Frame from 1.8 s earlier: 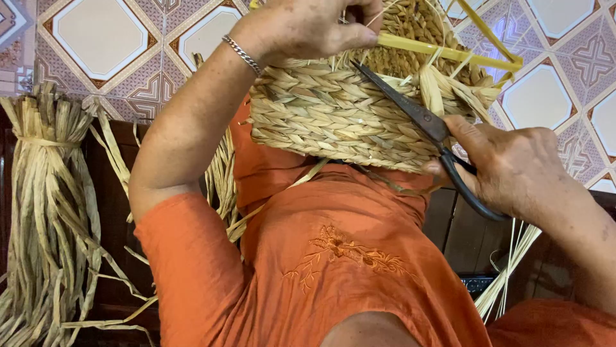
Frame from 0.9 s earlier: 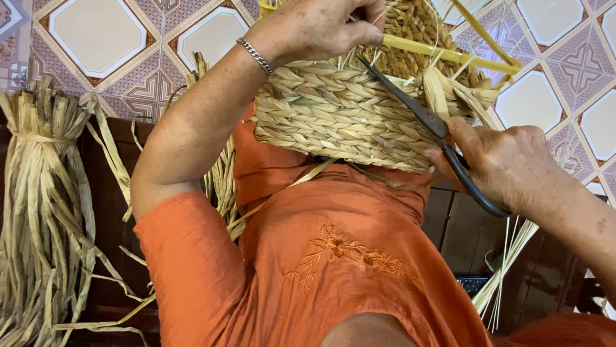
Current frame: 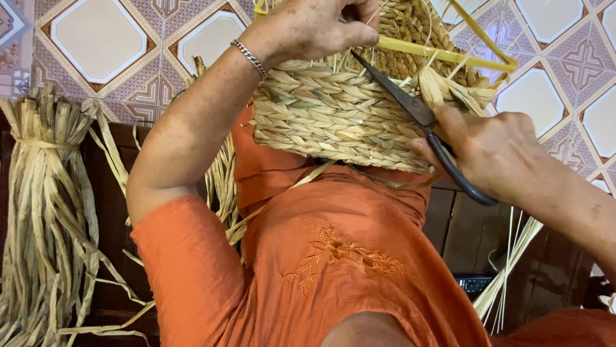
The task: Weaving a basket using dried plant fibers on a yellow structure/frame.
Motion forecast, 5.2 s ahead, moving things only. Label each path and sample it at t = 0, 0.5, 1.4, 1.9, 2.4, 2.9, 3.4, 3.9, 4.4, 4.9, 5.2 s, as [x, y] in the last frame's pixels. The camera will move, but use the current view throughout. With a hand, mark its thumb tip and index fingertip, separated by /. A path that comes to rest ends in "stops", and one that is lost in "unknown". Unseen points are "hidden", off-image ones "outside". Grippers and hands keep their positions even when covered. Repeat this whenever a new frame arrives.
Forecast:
woven basket with yellow frame: [371, 87] [368, 84] [366, 84] [365, 87] [366, 82] [366, 82] [362, 85] [366, 80] [366, 79] [363, 72] [362, 73]
black scissors: [422, 115] [451, 99] [458, 98] [419, 89] [508, 75] outside outside [482, 225] [562, 234] stops
left hand: [376, 37]/[364, 38] outside/[339, 5] [372, 26]/[377, 13] [381, 23]/[362, 23] [316, 12]/[319, 16] outside [427, 67]/[420, 49] [419, 61]/[442, 41] [427, 64]/[430, 56] [174, 106]/[170, 99] [171, 174]/[156, 167]
right hand: [419, 144]/[443, 115] [439, 149]/[468, 89] [446, 153]/[470, 78] [413, 131]/[443, 72] [469, 125]/[501, 79] [496, 151]/[537, 122] [497, 187]/[520, 182] [436, 233]/[460, 227] [546, 203]/[541, 202] [464, 97]/[475, 92] [468, 92]/[477, 95]

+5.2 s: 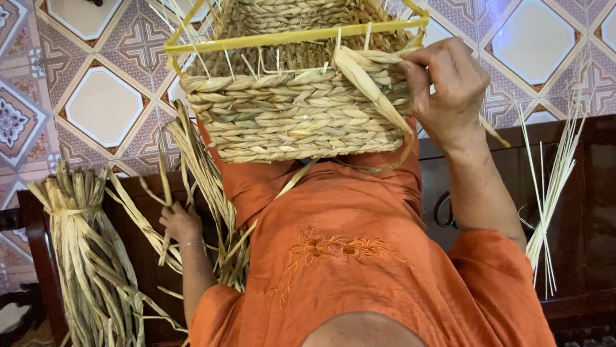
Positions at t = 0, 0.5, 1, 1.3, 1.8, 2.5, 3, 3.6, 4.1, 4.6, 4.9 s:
long dried fiber strand: [166, 193] [168, 194] [255, 170] [369, 138] [300, 100] [325, 192] [376, 130] [446, 210] [468, 150] [403, 67] [412, 75]
thin dried fiber strand: [149, 191] [186, 200] [225, 169] [280, 125] [388, 187] [427, 168] [379, 174] stops
left hand: [193, 209]/[179, 206] [176, 206]/[171, 208] [175, 188]/[174, 184] [305, 195]/[304, 186] [269, 184]/[283, 177] [251, 161]/[265, 145] [258, 149]/[256, 138] [351, 127]/[353, 120] [360, 101]/[366, 58] [342, 81]/[347, 73] [339, 86]/[349, 74]
right hand: [408, 62]/[415, 63] [399, 67]/[412, 63] [366, 113]/[366, 114] [317, 147]/[295, 125] [407, 109]/[403, 106] [365, 204]/[353, 189] [404, 127]/[390, 118] [390, 134]/[388, 110] [454, 70]/[457, 61] [397, 67]/[406, 61] [381, 67]/[386, 63]

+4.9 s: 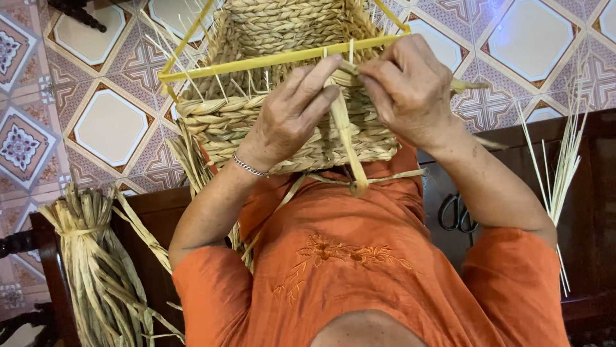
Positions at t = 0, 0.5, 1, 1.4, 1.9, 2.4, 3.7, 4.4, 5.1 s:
long dried fiber strand: [395, 77] [395, 75] [393, 97] [392, 114] [388, 118] [380, 104] [408, 68] [409, 51] [416, 64]
left hand: [326, 93]/[333, 81] [332, 86]/[332, 82] [337, 63]/[348, 30] [359, 80]/[356, 47] [343, 70]/[338, 75] [352, 51]/[367, 33] [365, 100]/[375, 76] [369, 75]/[363, 75] [371, 48]/[371, 30]
right hand: [364, 72]/[369, 68] [366, 64]/[368, 62] [406, 86]/[403, 67] [406, 33]/[414, 31] [389, 65]/[420, 57] [387, 114]/[418, 77] [410, 56]/[419, 47] [393, 60]/[419, 47] [411, 99]/[437, 76]

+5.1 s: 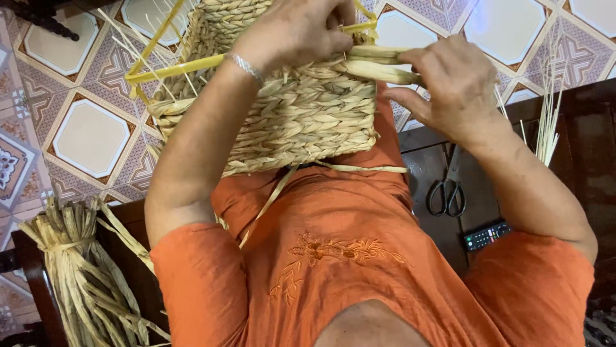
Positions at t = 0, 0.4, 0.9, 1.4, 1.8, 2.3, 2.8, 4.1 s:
long dried fiber strand: [395, 54] [427, 60] hidden hidden hidden hidden hidden hidden
left hand: [348, 41]/[346, 23] [348, 43]/[354, 36] [352, 66]/[361, 47] [350, 39]/[347, 27] [368, 88]/[345, 42] [380, 75]/[354, 39] [336, 47]/[333, 32] [330, 67]/[331, 29]
right hand: [392, 91]/[416, 65] [489, 105]/[508, 86] [576, 62]/[581, 37] [402, 36]/[397, 22] [375, 38]/[381, 25] [362, 43]/[375, 32] [376, 31]/[386, 29] [418, 15]/outside

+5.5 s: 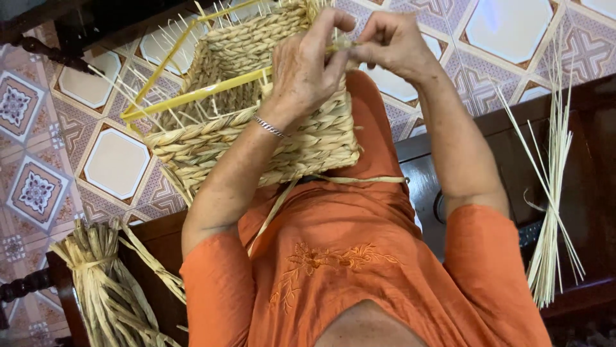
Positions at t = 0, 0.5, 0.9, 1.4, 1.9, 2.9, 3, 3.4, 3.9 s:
woven basket with yellow frame: [252, 98] [209, 90] [189, 111] [276, 81] [282, 97] [270, 105] [270, 104] [278, 100] [283, 97]
left hand: [346, 48]/[345, 24] [179, 49]/[162, 31] outside [138, 123]/[135, 127] [187, 126]/[179, 117] [211, 136]/[201, 133] [207, 137]/[197, 136] [202, 136]/[187, 139] [209, 121]/[197, 108]
right hand: [356, 50]/[362, 43] [331, 29]/[334, 33] [300, 25]/[291, 34] [395, 18]/outside [401, 48]/[418, 17] [209, 115]/[209, 115] [223, 114]/[225, 111] [236, 125]/[251, 111] [245, 151]/[250, 137]

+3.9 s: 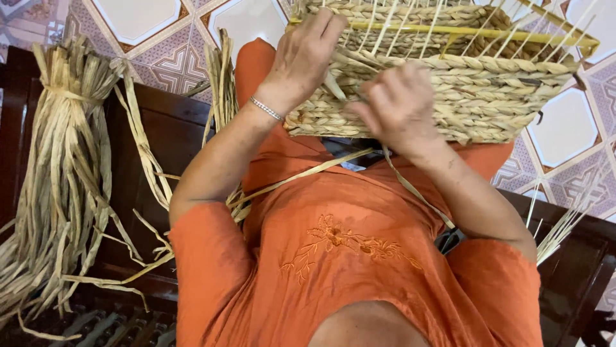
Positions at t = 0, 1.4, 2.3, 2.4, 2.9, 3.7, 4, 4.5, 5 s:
woven basket with yellow frame: [428, 69] [432, 73] [425, 71] [422, 71] [427, 72] [402, 66] [400, 70] [413, 70] [435, 66]
flat dried fiber strand: hidden hidden hidden hidden hidden hidden [194, 55] [378, 89] [412, 51]
left hand: [331, 35]/[339, 14] [347, 31]/outside [356, 69]/[353, 54] [353, 67]/[353, 54] [352, 62]/[344, 64] [212, 74]/[197, 69] [191, 66]/[192, 66] [313, 108]/[318, 96] [361, 35]/[361, 18]
right hand: [354, 93]/[376, 84] [380, 69]/[388, 65] [391, 51]/[390, 55] [387, 54]/[387, 63] [365, 46]/[392, 47] [393, 63]/[402, 65] [390, 52]/[401, 49] [427, 51]/[404, 46] outside

